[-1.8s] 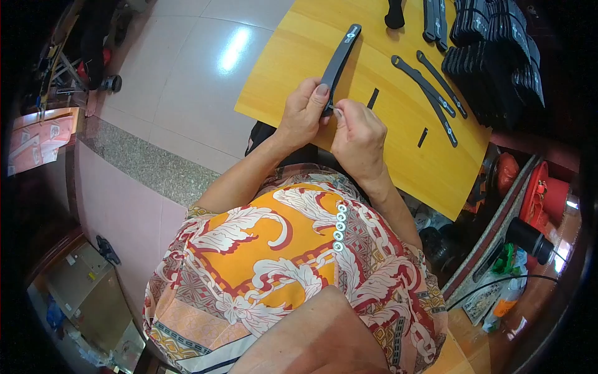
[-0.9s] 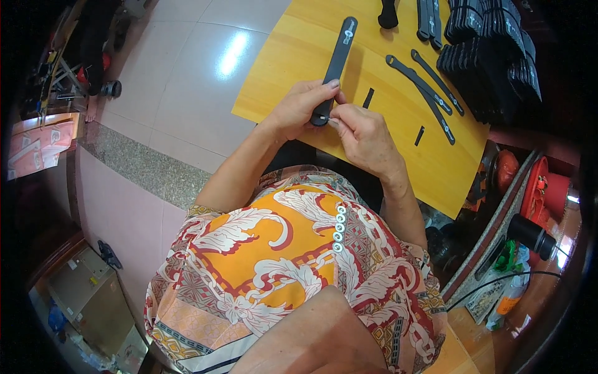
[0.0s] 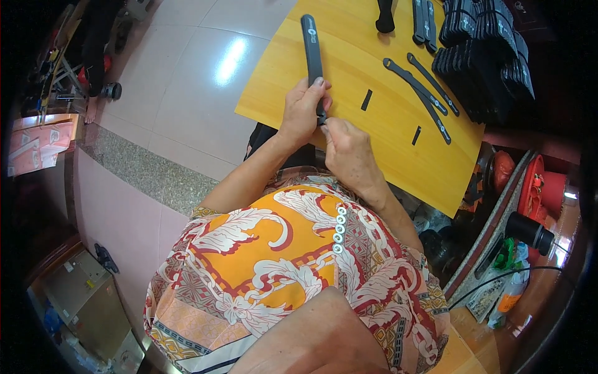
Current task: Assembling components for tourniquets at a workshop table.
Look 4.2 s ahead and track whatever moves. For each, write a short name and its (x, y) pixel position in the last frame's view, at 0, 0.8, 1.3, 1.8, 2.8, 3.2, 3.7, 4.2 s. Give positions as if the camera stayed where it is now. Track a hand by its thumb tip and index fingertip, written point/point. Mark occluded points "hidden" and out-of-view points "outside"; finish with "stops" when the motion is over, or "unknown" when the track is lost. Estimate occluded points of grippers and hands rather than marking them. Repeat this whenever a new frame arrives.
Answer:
bunch of black hook-and-loop straps: (315, 68) (327, 75) (329, 79) (335, 69) (343, 54) (333, 62) (348, 64) (369, 152)
black strap with white logo: hidden hidden hidden hidden (342, 75) (354, 78) (372, 82) (505, 158)
thin metal pick tool: (324, 122) (313, 105) (311, 109) (318, 92) hidden hidden hidden hidden
left hand: (320, 80)/(328, 88) (314, 110)/(309, 87) (315, 118)/(314, 87) (318, 98)/(319, 76) (324, 92)/(334, 89) (321, 91)/(331, 91) (334, 109)/(339, 114) (321, 155)/(333, 152)
right hand: (328, 131)/(331, 132) (320, 108)/(317, 97) (309, 124)/(315, 99) (319, 108)/(322, 83) (338, 67)/(336, 55) (335, 93)/(347, 63) (340, 87)/(341, 81) (528, 173)/(522, 177)

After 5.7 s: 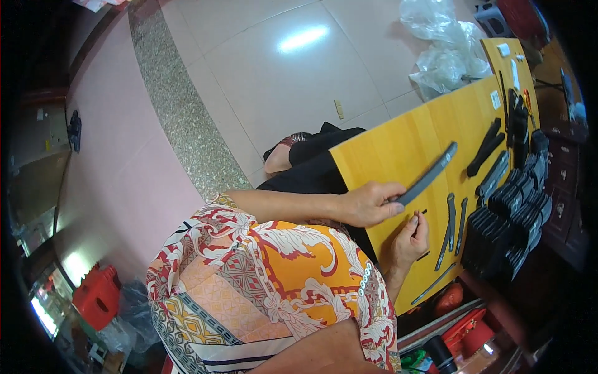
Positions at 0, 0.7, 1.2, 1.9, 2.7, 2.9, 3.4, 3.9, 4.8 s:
bunch of black hook-and-loop straps: (422, 182) (445, 197) (436, 226) (432, 243) (431, 195) (431, 181) (438, 176) (412, 210) (407, 205)
brown cardboard strip: (338, 109) (338, 109) (338, 109) (322, 134) (386, 136) (379, 139) (409, 170) (446, 151) (442, 147)
left hand: (400, 209)/(403, 201) (391, 165)/(404, 146) (322, 147)/(322, 144) (297, 142)/(298, 141) (345, 121)/(359, 123) (347, 118)/(360, 119) (387, 132)/(392, 123) (421, 132)/(431, 121) (405, 180)/(401, 172)
right hand: (414, 217)/(416, 213) (432, 208)/(448, 202) (419, 243)/(435, 236) (414, 263)/(430, 254) (422, 204)/(433, 198) (422, 191)/(433, 185) (434, 181)/(441, 176) (407, 218)/(415, 210) (399, 212)/(408, 204)

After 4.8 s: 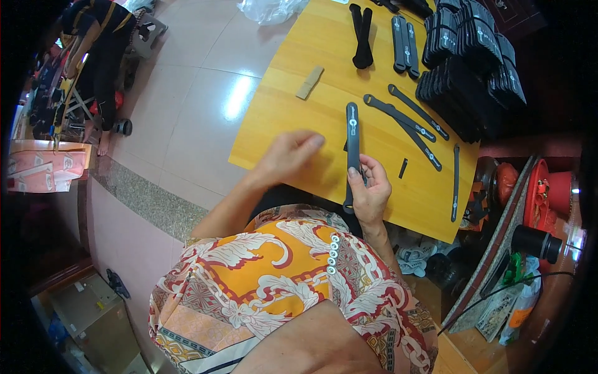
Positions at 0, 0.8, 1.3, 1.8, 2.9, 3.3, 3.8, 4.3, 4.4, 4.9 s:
bunch of black hook-and-loop straps: (353, 157) (306, 124) (317, 125) (320, 133) (324, 135) (328, 133) (327, 138) (329, 141) stops
thin metal pick tool: hidden (332, 177) (327, 167) (322, 173) (317, 177) (322, 181) (320, 175) (326, 177) stops
left hand: (318, 139)/(319, 137) (303, 132)/(312, 130) (308, 134)/(318, 133) (312, 139)/(324, 140) (319, 146)/(326, 144) (324, 153)/(325, 149) (320, 145)/(329, 150) (323, 147)/(329, 152) stops
right hand: (350, 170)/(357, 156) (323, 177)/(326, 166) (328, 174)/(326, 169) (326, 178)/(327, 173) (324, 178)/(323, 174) (323, 183)/(324, 182) (323, 179)/(321, 180) (329, 180)/(329, 178) stops

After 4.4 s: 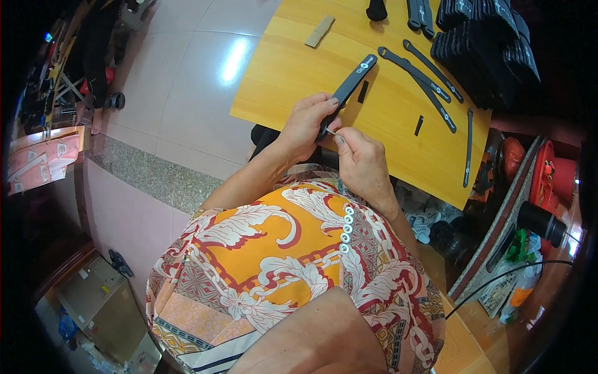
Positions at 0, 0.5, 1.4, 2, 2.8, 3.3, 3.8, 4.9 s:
bunch of black hook-and-loop straps: (341, 94) (341, 96) (341, 95) (343, 92) (345, 97) (348, 97) (350, 95) (326, 57)
thin metal pick tool: (335, 135) (335, 137) (334, 138) (336, 139) (338, 141) (341, 142) (345, 145) (332, 125)
left hand: (334, 102)/(341, 107) (335, 100)/(338, 109) (336, 101)/(341, 109) (343, 107)/(345, 107) (340, 102)/(342, 112) (343, 102)/(346, 113) (349, 108)/(353, 109) (323, 70)/(340, 82)
right hand: (340, 138)/(339, 135) (339, 141)/(338, 137) (339, 144)/(338, 138) (347, 151)/(346, 151) (345, 149)/(345, 145) (347, 150)/(349, 147) (352, 154)/(353, 156) (335, 141)/(339, 140)

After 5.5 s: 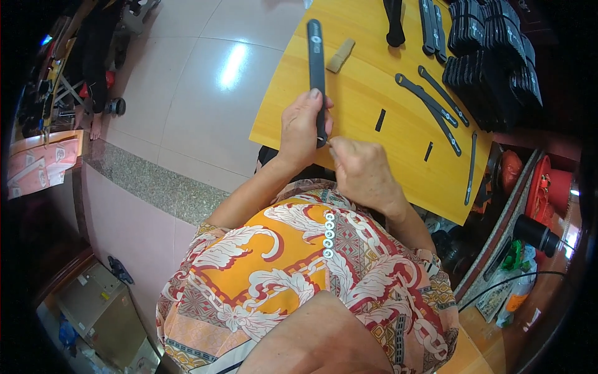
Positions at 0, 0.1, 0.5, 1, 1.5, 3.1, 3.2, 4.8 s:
bunch of black hook-and-loop straps: (318, 80) (325, 89) (345, 95) (353, 116) (352, 116) (362, 114) (364, 112) (402, 158)
thin metal pick tool: (327, 142) (332, 145) (336, 144) (333, 140) (328, 140) (336, 126) (339, 128) hidden
left hand: (314, 92)/(330, 104) (321, 95)/(333, 111) (340, 98)/(348, 116) (345, 118)/(344, 135) (333, 119)/(345, 128) (324, 129)/(337, 127) (324, 129)/(337, 126) (349, 169)/(346, 178)
right hand: (334, 155)/(338, 152) (341, 153)/(344, 150) (345, 159)/(345, 154) (343, 150)/(346, 150) (335, 154)/(337, 137) (335, 144)/(342, 130) (337, 143)/(344, 127) (452, 113)/(450, 115)

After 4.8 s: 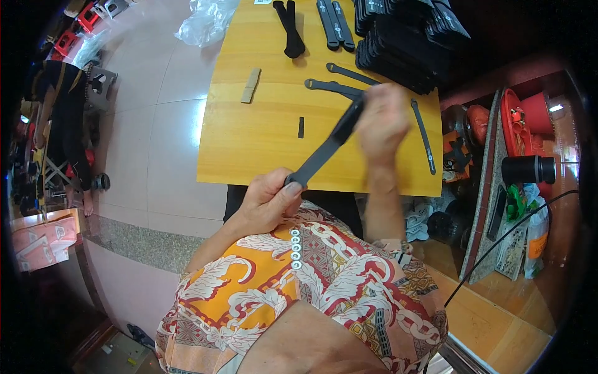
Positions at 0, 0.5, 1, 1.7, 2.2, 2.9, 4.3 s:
bunch of black hook-and-loop straps: (320, 157) (199, 106) (219, 82) stops
black strap with white logo: (424, 136) (424, 136) (424, 136) (424, 136) (424, 136) (424, 136) (311, 163)
black strap with white logo: (349, 120) (473, 157) (360, 170) (315, 167) (311, 153) (310, 129) (313, 127)
left hand: (292, 184)/(295, 193) (201, 131)/(211, 136) (219, 141)/(224, 135) (279, 161)/(282, 150) (276, 175)/(283, 170) (269, 125)/(269, 119) (285, 155)/(285, 146)
right hand: (377, 95)/(376, 97) (514, 141)/(509, 143) (373, 147)/(376, 147) (329, 186)/(325, 172) (334, 154)/(329, 139) (362, 135)/(363, 133) (343, 177)/(345, 170)

